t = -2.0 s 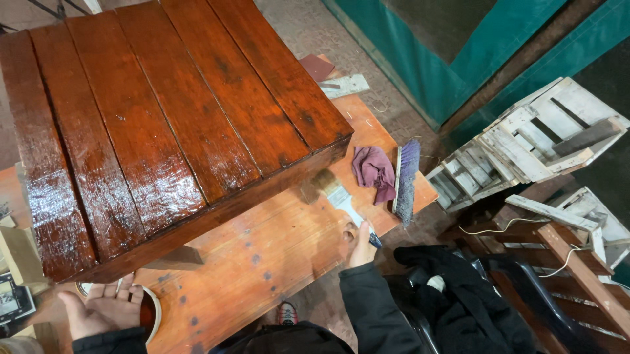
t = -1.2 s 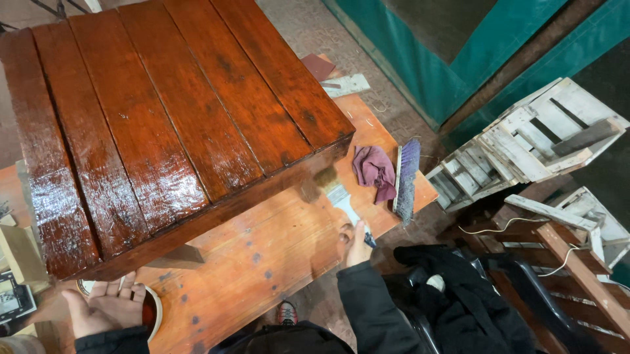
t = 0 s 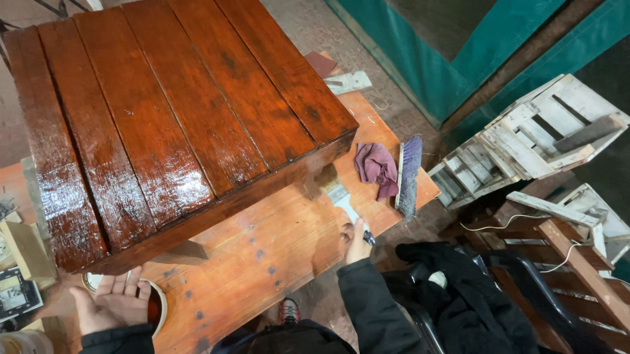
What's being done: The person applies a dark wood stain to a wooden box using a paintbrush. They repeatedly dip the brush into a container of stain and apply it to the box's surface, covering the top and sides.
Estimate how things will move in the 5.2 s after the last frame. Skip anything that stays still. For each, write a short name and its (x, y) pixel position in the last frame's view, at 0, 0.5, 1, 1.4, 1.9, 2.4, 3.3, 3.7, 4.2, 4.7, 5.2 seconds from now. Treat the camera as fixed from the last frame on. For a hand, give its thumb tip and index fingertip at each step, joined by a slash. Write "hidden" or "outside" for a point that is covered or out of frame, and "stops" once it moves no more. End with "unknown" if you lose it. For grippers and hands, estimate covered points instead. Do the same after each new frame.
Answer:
paintbrush with white and dark handle: (344, 203) (350, 200) (343, 206) (345, 205) (343, 208) (335, 214) (337, 214) (348, 209) (338, 213) (337, 212) (344, 211)
left hand: (70, 291)/(111, 276) (73, 292)/(114, 278) (73, 289)/(115, 277) (74, 290)/(117, 274) (74, 288)/(117, 278) (75, 287)/(116, 281) (79, 284)/(123, 273) stops

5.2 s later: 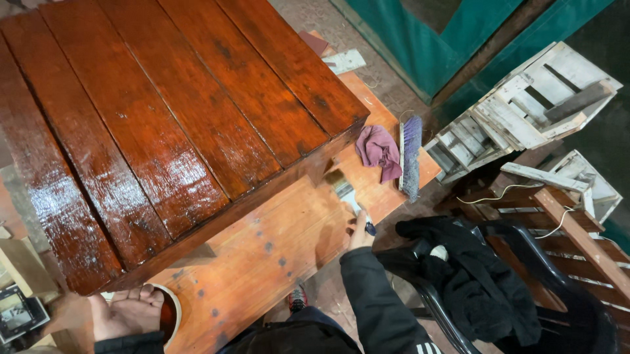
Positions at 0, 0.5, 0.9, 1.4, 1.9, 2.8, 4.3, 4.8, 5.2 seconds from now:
paintbrush with white and dark handle: (348, 198) (338, 204) (348, 198) (339, 207) (339, 202) (335, 205) (337, 204) (339, 205) (374, 213)
left hand: (89, 297)/(124, 297) (89, 296)/(124, 292) (91, 295)/(125, 286) (91, 285)/(113, 303) (84, 295)/(117, 305) (93, 288)/(117, 301) (87, 303)/(126, 289) (99, 292)/(129, 291) (110, 290)/(128, 296)
right hand: (362, 213)/(358, 205) (355, 214)/(349, 209) (361, 214)/(357, 206) (356, 216)/(349, 211) (354, 214)/(347, 214) (348, 218)/(343, 215) (353, 210)/(347, 207) (354, 210)/(347, 213) (397, 224)/(387, 221)

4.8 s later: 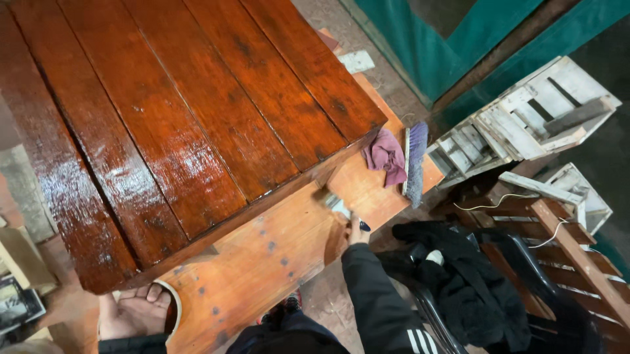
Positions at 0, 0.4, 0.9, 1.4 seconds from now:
paintbrush with white and dark handle: (341, 207) (376, 218) (374, 170) (343, 166)
left hand: (100, 286)/(130, 287) (111, 285)/(128, 292) (208, 270)/(240, 256) (248, 267)/(263, 239)
right hand: (355, 214)/(348, 217) (398, 230)/(388, 226) (395, 172)/(386, 173) (357, 162)/(355, 175)

